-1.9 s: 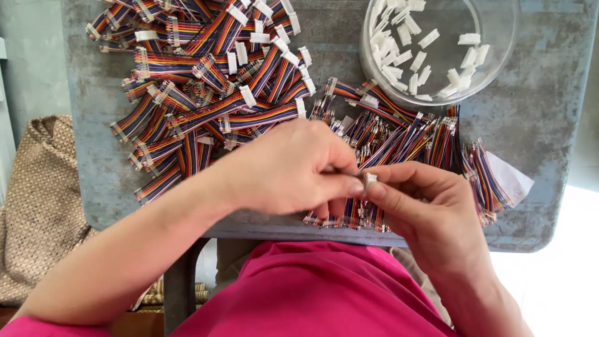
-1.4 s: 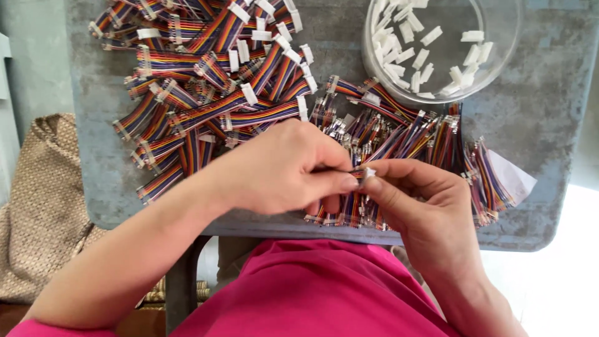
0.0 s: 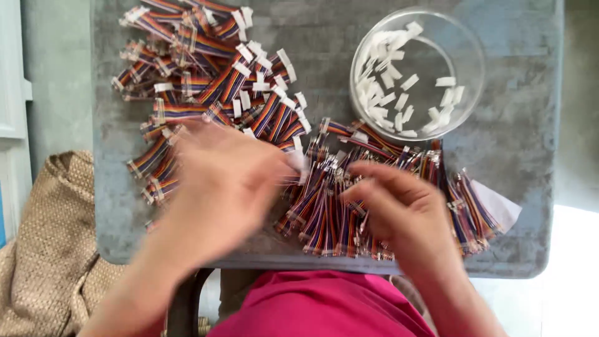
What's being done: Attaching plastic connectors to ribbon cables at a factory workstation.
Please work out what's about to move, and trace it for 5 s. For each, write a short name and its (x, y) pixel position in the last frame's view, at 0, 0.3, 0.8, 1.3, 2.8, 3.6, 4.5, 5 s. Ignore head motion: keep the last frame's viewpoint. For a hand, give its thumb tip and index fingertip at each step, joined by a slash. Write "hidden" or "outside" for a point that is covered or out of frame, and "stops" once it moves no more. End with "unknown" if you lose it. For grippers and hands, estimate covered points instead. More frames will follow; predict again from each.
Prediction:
rainbow ribbon cable: (276, 168) (219, 145) stops
white plastic connector: (299, 167) (281, 154) (251, 133) stops
rainbow ribbon cable: hidden hidden (366, 157) (339, 176) (347, 187) (338, 204) (340, 216) (342, 215)
white plastic connector: hidden hidden hidden hidden hidden (366, 196) (358, 210) (358, 208)
left hand: (280, 168)/(286, 170) (315, 130)/(330, 107) (343, 175)/(339, 166) (343, 199)/(352, 195) (350, 202)/(361, 202) (338, 214)/(346, 226) (342, 225)/(334, 239) (342, 222)/(333, 239)
right hand: (358, 188)/(351, 168) (394, 166)/(375, 156) (347, 183)/(343, 204) (352, 208)/(342, 245) (365, 184)/(352, 181) (365, 202)/(353, 184) (368, 216)/(354, 200) (369, 213)/(355, 197)

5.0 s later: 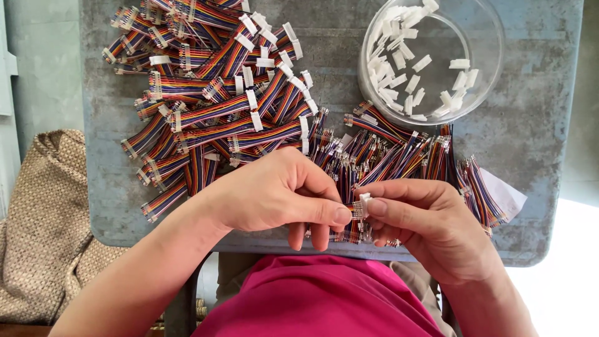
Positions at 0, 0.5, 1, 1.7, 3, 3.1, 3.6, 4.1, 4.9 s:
rainbow ribbon cable: (348, 211) (348, 208) (346, 203) (345, 196) (217, 112) stops
white plastic connector: (364, 203) (363, 205) (362, 201) (363, 192) (247, 85) stops
rainbow ribbon cable: hidden hidden hidden hidden (327, 221) (323, 215) (337, 207) (338, 237) (324, 214)
left hand: (350, 218)/(339, 235) (347, 216)/(335, 232) (348, 210)/(337, 224) (350, 209)/(333, 217) (320, 255)/(308, 256) (323, 254)/(303, 258) (351, 239)/(367, 221) (356, 225)/(371, 220) (344, 213)/(353, 214)
right hand: (374, 208)/(360, 192) (373, 215)/(358, 196) (369, 213)/(361, 195) (362, 202)/(363, 188) (358, 242)/(343, 236) (325, 268)/(309, 235) (342, 241)/(342, 277) (388, 203)/(360, 198) (371, 214)/(370, 158)

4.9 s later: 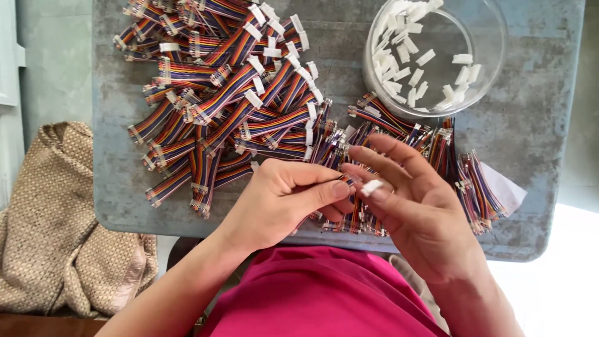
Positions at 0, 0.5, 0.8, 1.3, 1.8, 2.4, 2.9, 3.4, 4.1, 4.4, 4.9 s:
rainbow ribbon cable: (328, 192) (347, 201) (347, 210) (346, 208) (345, 206) (341, 201) (342, 195) (332, 193) (227, 72) (241, 84) (241, 84)
white plastic connector: (372, 187) (364, 200) (360, 205) (361, 206) (361, 203) (358, 203) (357, 195) (345, 194) (261, 53) (288, 58) (288, 58)
left hand: (347, 190)/(356, 193) (349, 211)/(355, 220) (348, 218)/(349, 232) (347, 217)/(345, 230) (345, 213)/(336, 227) (342, 207)/(330, 224) (341, 203)/(336, 219) (328, 193)/(299, 200) (244, 67)/(236, 22) (266, 103)/(267, 79) (314, 209)/(300, 209)
right hand: (373, 194)/(373, 142) (374, 199)/(353, 187) (366, 215)/(355, 199) (371, 214)/(357, 193) (368, 212)/(357, 192) (359, 210)/(357, 199) (360, 201)/(358, 191) (345, 202)/(343, 189) (354, 59)/(385, 13) (359, 55)/(387, 78) outside/(471, 18)

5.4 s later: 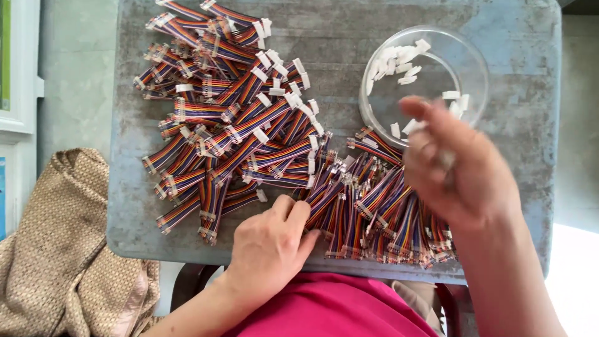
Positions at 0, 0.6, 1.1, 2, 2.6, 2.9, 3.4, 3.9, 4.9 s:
handful of white plastic connectors: (444, 159) (356, 290) (370, 255) (399, 221) (377, 252) (370, 227) (389, 258) (390, 258) (385, 237)
rainbow ribbon cable: hidden (312, 237) (329, 215) (322, 239) (331, 232) (328, 235) (332, 241) (332, 236) (332, 233)
white plastic connector: hidden hidden hidden hidden (347, 219) (338, 225) (348, 235) stops
left hand: (316, 231)/(299, 224) (303, 227)/(295, 263) (343, 237)/(357, 224) (351, 219)/(355, 228) (334, 239)/(341, 251) (330, 243)/(336, 251) (333, 249)/(336, 258) (332, 244)/(326, 257) (338, 241)/(329, 254)
right hand: (435, 112)/(404, 108) (319, 263)/(308, 282) (334, 243)/(339, 269) (356, 204)/(343, 203) (350, 224)/(340, 215) (343, 226)/(337, 217) (359, 243)/(345, 227) (354, 240)/(342, 226) (348, 241)/(348, 235)

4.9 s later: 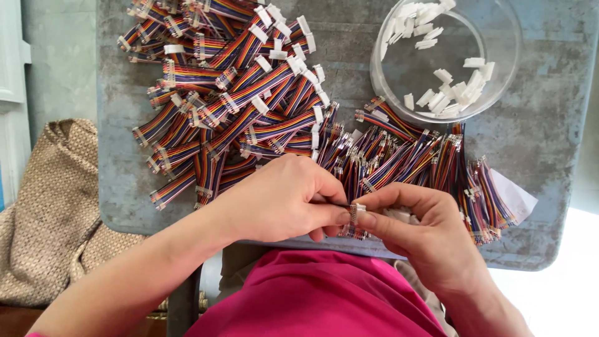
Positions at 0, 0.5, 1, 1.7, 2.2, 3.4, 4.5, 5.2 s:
handful of white plastic connectors: (398, 215) (398, 206) (394, 205) hidden hidden hidden (400, 203) (396, 209)
rainbow ribbon cable: (343, 211) (341, 194) (343, 192) (297, 155) (261, 126) stops
white plastic connector: (359, 212) (359, 193) (359, 190) (314, 135) (282, 95) stops
rainbow ribbon cable: hidden hidden hidden hidden (355, 210) (347, 224) (358, 213) (358, 223)
white plastic connector: hidden hidden hidden hidden hidden hidden (367, 193) (363, 206)
left hand: (348, 219)/(338, 233) (341, 202)/(329, 216) (341, 197)/(318, 203) (296, 146)/(284, 99) (354, 213)/(345, 225) (374, 203)/(387, 199) (360, 222)/(363, 230) (355, 230)/(364, 234)
right hand: (358, 220)/(358, 213) (359, 203)/(360, 194) (359, 199)/(358, 191) (441, 153)/(436, 153) (348, 250)/(343, 268) (405, 189)/(380, 181) (371, 202)/(373, 190) (370, 220)/(356, 204)

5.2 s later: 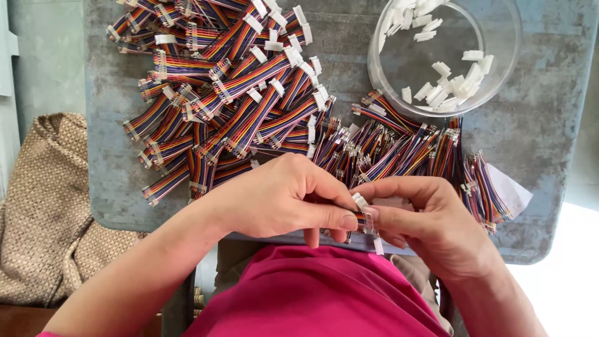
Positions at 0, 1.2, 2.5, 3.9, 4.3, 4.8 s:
handful of white plastic connectors: (393, 204) (408, 200) (400, 199) hidden hidden hidden
rainbow ribbon cable: (356, 218) (354, 205) (327, 195) (267, 118) stops
white plastic connector: (360, 201) (370, 199) (361, 191) (303, 98) stops
white plastic connector: (378, 245) (378, 245) (378, 245) hidden (429, 259) hidden
rainbow ribbon cable: hidden hidden hidden hidden (380, 136) (381, 178)
left hand: (353, 225)/(361, 229) (351, 212)/(341, 225) (346, 177)/(330, 199) (389, 204)/(371, 173) (360, 154)/(348, 156) (372, 203)/(383, 200)
right hand: (367, 215)/(353, 199) (377, 210)/(369, 198) (363, 200)/(359, 188) (376, 254)/(395, 270) (430, 272)/(424, 273) (384, 198)/(370, 181)

